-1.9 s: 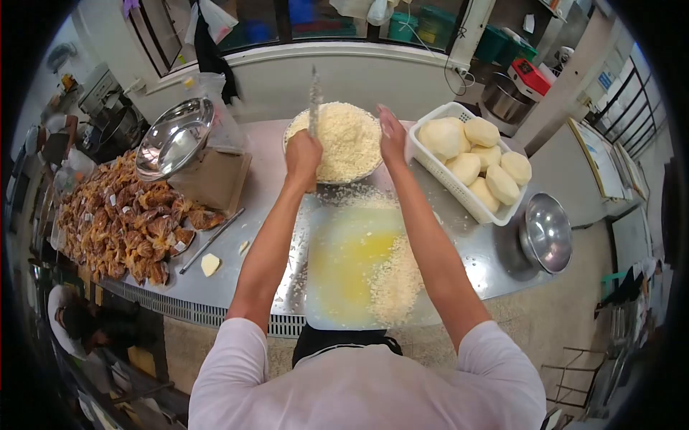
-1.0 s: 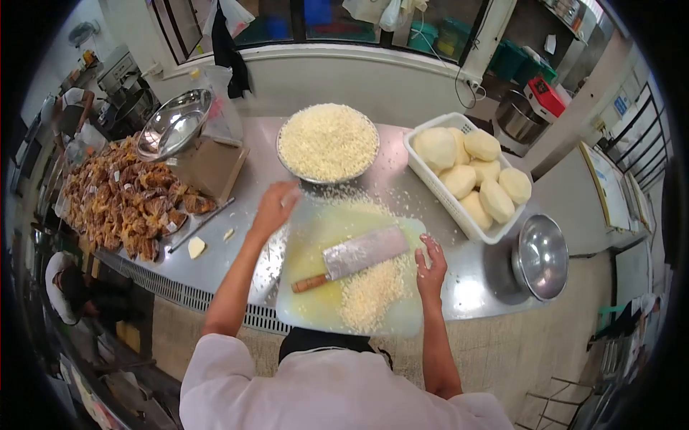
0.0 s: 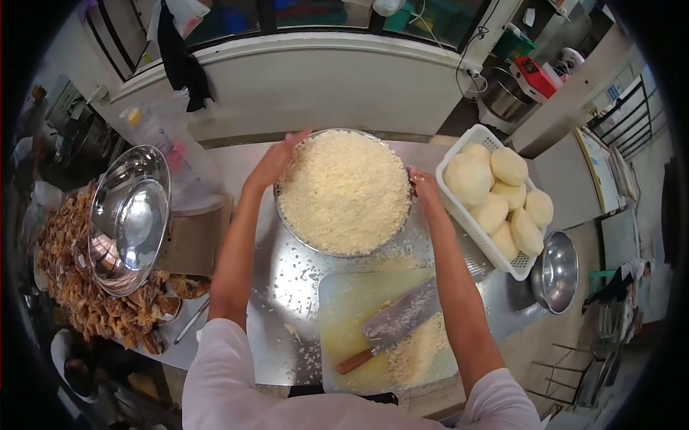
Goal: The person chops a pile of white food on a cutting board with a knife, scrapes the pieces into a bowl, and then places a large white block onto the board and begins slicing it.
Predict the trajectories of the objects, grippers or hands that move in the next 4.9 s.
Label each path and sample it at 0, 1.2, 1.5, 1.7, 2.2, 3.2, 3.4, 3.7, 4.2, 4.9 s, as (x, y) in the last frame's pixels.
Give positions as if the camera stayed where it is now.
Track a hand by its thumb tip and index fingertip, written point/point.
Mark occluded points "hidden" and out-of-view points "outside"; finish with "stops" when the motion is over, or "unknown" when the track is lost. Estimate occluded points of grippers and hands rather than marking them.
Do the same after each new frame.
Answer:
steel bowl heaped with diced white food: (343, 192) (357, 207) (354, 205) (354, 208) (371, 256) (546, 385) (557, 380) (576, 361) (596, 327) (620, 298)
left hand: (297, 133)/(315, 133) (314, 195)/(297, 162) (277, 186)/(283, 194) (282, 184)/(283, 195) (276, 212)/(271, 228) (548, 344)/(545, 348) (563, 337)/(560, 341) (585, 324)/(583, 327) (601, 292)/(601, 293) (620, 274)/(620, 278)
right hand: (410, 166)/(406, 167) (424, 196)/(422, 178) (423, 204)/(419, 201) (417, 195)/(414, 197) (440, 245)/(437, 248) (551, 399)/(549, 401) (559, 399)/(557, 400) (571, 387)/(570, 387) (591, 354)/(590, 353) (619, 315)/(620, 315)

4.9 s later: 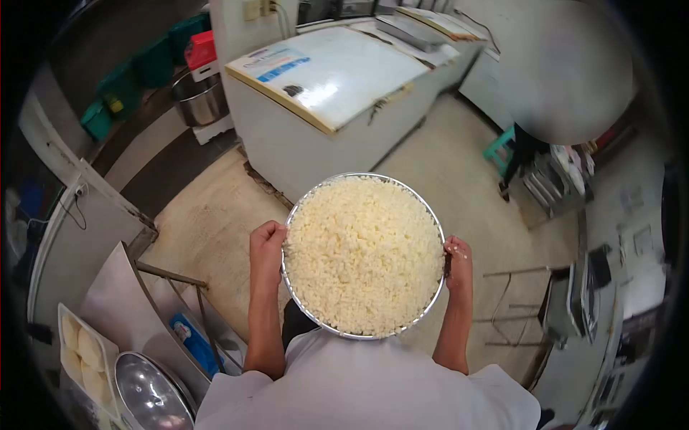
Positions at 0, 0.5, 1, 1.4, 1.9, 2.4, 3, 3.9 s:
steel bowl heaped with diced white food: (364, 256) (362, 261) (363, 255) (356, 173) (280, 27) stops
left hand: (284, 229)/(287, 241) (275, 237)/(281, 246) (266, 228)/(276, 248) (259, 136)/(271, 151) (298, 190)/(284, 160) (296, 342)/(293, 338) (325, 390)/(323, 389) outside
right hand: (445, 247)/(446, 250) (438, 227)/(439, 232) (432, 208)/(432, 216) (422, 147)/(419, 153) (458, 122)/(448, 127) (383, 162)/(376, 133) (300, 409)/(296, 411) outside

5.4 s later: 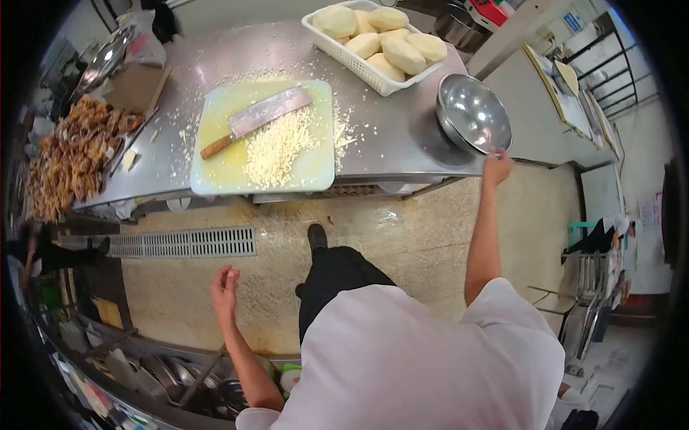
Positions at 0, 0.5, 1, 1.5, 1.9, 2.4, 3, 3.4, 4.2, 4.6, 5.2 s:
cleaver with wooden handle: (264, 114) (264, 114) (266, 97) (191, 54) (228, 58) (270, 55) (258, 75) (240, 71) (168, 110) (158, 137) (186, 106)
empty steel mixing bowl: (475, 114) (476, 116) (500, 110) (502, 177) (444, 219) (445, 219) (447, 177) (438, 145) (286, 20) (245, 29) (244, 39)
pile of chopped white food: (278, 148) (278, 148) (278, 148) (278, 148) (278, 148) (278, 148) (273, 126) (274, 150) stops
left hand: (231, 268)/(231, 264) (209, 166)/(207, 162) (228, 149)/(225, 133) (171, 91)/(174, 85) (206, 72)/(208, 74) (243, 54)/(236, 58) (220, 109)/(225, 101) (211, 101)/(214, 93) (174, 165)/(171, 160) (172, 181)/(171, 184) (180, 167)/(181, 162)
right hand: (492, 145)/(498, 149) (506, 146)/(503, 152) (534, 147)/(534, 149) (527, 248)/(526, 249) (460, 297)/(462, 295) (460, 296)/(459, 297) (472, 250)/(478, 246) (476, 220)/(483, 216) (355, 45)/(359, 45) (296, 36)/(298, 36) (276, 47)/(280, 49)

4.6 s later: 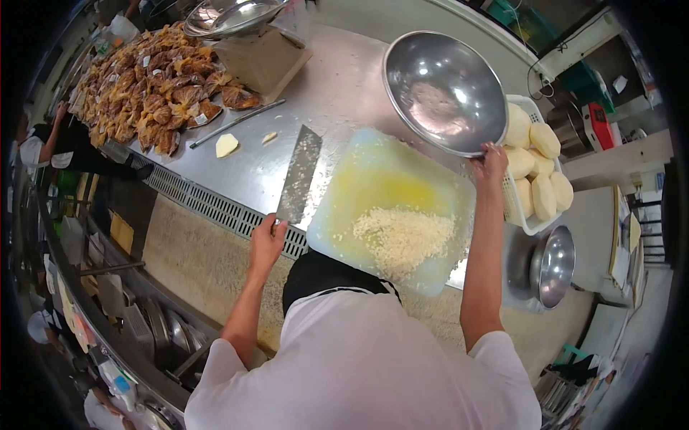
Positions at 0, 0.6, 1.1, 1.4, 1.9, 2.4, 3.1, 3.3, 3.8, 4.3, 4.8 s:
cleaver with wooden handle: (298, 178) (351, 180) (411, 212) (441, 180) (456, 179) (485, 288) (465, 264) (453, 279) (416, 271) (407, 208) (418, 206)
empty steel mixing bowl: (445, 94) (421, 86) stops
pile of chopped white food: (404, 238) (404, 238) (401, 240) (412, 238) (412, 238) (412, 238) (392, 229) (394, 221) (394, 221) (404, 214) (409, 222)
left hand: (286, 219)/(281, 217) (311, 223)/(311, 213) (365, 220)/(379, 208) (398, 183)/(412, 174) (388, 246)/(409, 217) (459, 327)/(468, 305) (457, 300)/(449, 275) (432, 321)/(431, 296) (373, 294)/(388, 270) (340, 223)/(365, 202) (364, 225)/(390, 205)
right hand: (486, 138)/(487, 139) (451, 120)/(451, 120) (428, 224)/(433, 214) (470, 277)/(472, 263) (472, 233)/(473, 222) (513, 267)/(503, 254) (477, 233)/(473, 221) (490, 241)/(488, 231) (499, 257)/(496, 247) (459, 231)/(464, 220) (443, 242)/(448, 228)

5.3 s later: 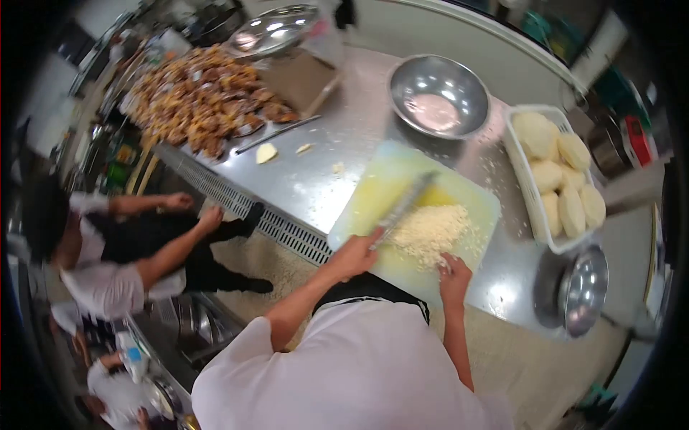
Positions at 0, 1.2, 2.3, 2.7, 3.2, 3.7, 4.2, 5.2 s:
cleaver with wooden handle: (403, 207) (360, 191) (457, 240) (466, 246) (466, 251) (459, 239) (464, 245) (462, 245)
left hand: (372, 247)/(381, 224) (336, 235)/(344, 230) (417, 267)/(410, 267) (429, 269)/(421, 267) (432, 274)/(423, 274) (417, 266)/(412, 264) (424, 270)/(420, 267) (422, 272)/(417, 270)
right hand: (443, 266)/(444, 253) (419, 203)/(417, 193) (451, 271)/(452, 264) (450, 271)/(451, 265) (448, 273)/(451, 266) (452, 274)/(454, 263) (450, 271)/(449, 264) (450, 269)/(447, 263)

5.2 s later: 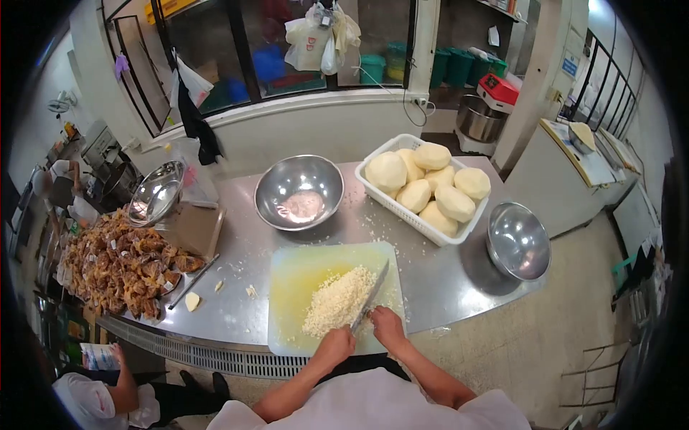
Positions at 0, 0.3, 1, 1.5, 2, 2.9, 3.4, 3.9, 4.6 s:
cleaver with wooden handle: (370, 296) (374, 295) (375, 299) (378, 300) (379, 306) (334, 330) (315, 288) (297, 286) (263, 313)
left hand: (352, 334)/(348, 334) (354, 334)/(349, 336) (357, 334)/(353, 336) (361, 334)/(358, 336) (364, 337)/(360, 337) (301, 340)/(295, 339) (293, 324)/(289, 327) (277, 318)/(273, 319) (267, 350)/(264, 352)
right hand: (377, 318)/(372, 315) (376, 319)/(372, 316) (379, 319)/(377, 317) (382, 320)/(380, 319) (386, 322)/(384, 321) (418, 301)/(420, 300) (397, 301)/(397, 299) (378, 279)/(384, 266) (345, 266)/(343, 258)

